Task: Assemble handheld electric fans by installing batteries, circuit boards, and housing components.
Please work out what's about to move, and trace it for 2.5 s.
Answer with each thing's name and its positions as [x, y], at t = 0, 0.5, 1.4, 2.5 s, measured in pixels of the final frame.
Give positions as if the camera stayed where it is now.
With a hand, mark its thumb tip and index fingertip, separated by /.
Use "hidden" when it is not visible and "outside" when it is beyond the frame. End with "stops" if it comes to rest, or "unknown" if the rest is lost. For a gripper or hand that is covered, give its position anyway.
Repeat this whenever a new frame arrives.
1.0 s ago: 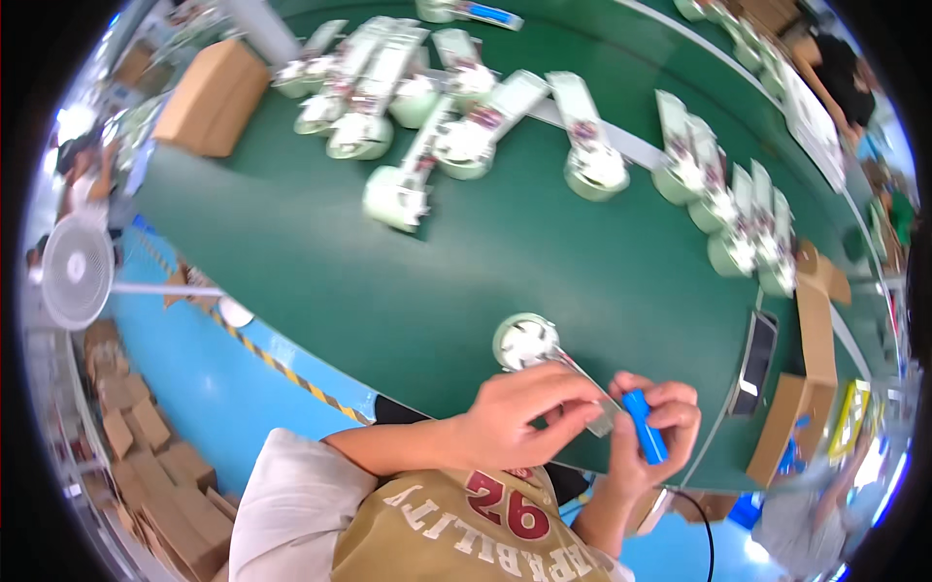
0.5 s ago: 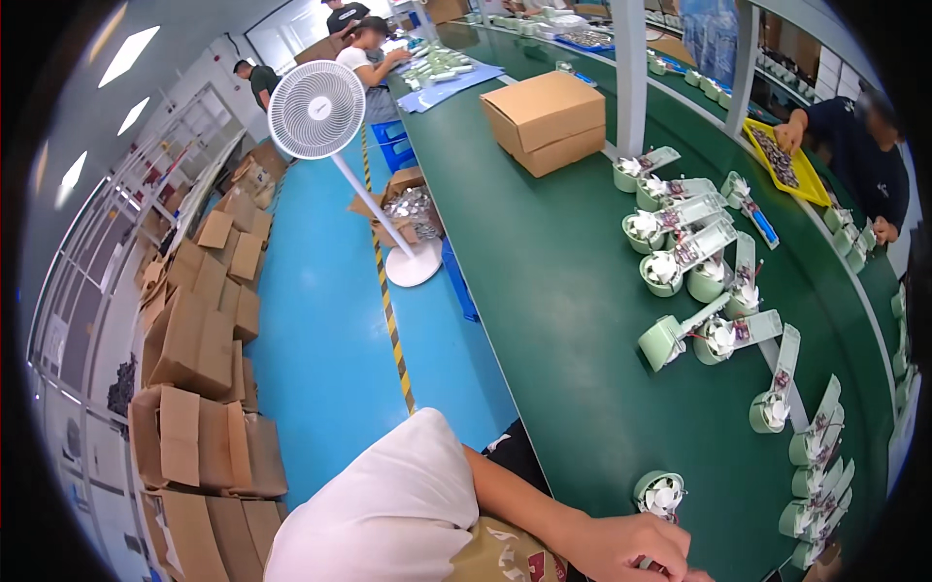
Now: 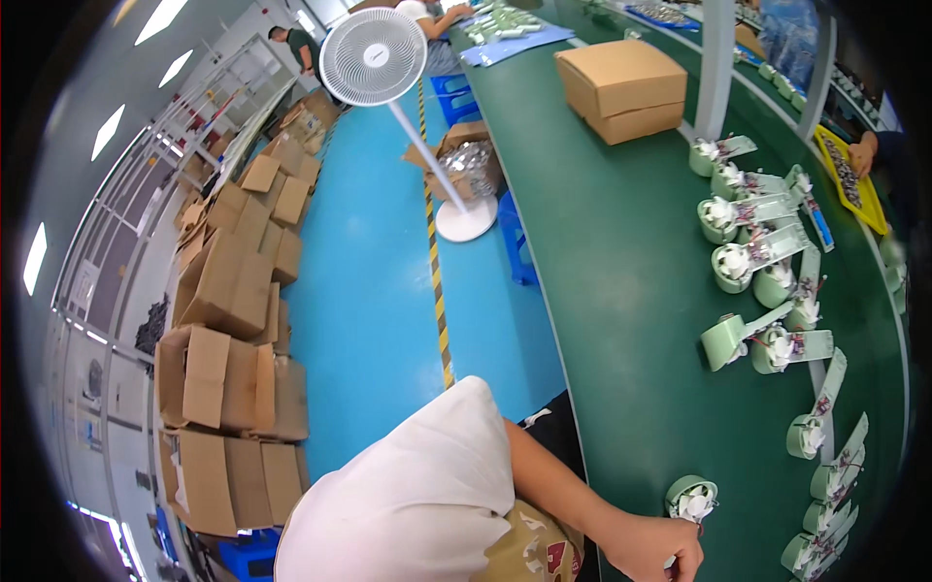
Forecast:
mint green handheld fan assembly: [687, 514] [697, 508] [682, 539] [680, 542]
left hand: outside [662, 568]/[697, 537] [656, 553]/[718, 509] [650, 556]/[718, 518]
right hand: outside outside [665, 566]/[677, 563] [663, 568]/[675, 565]

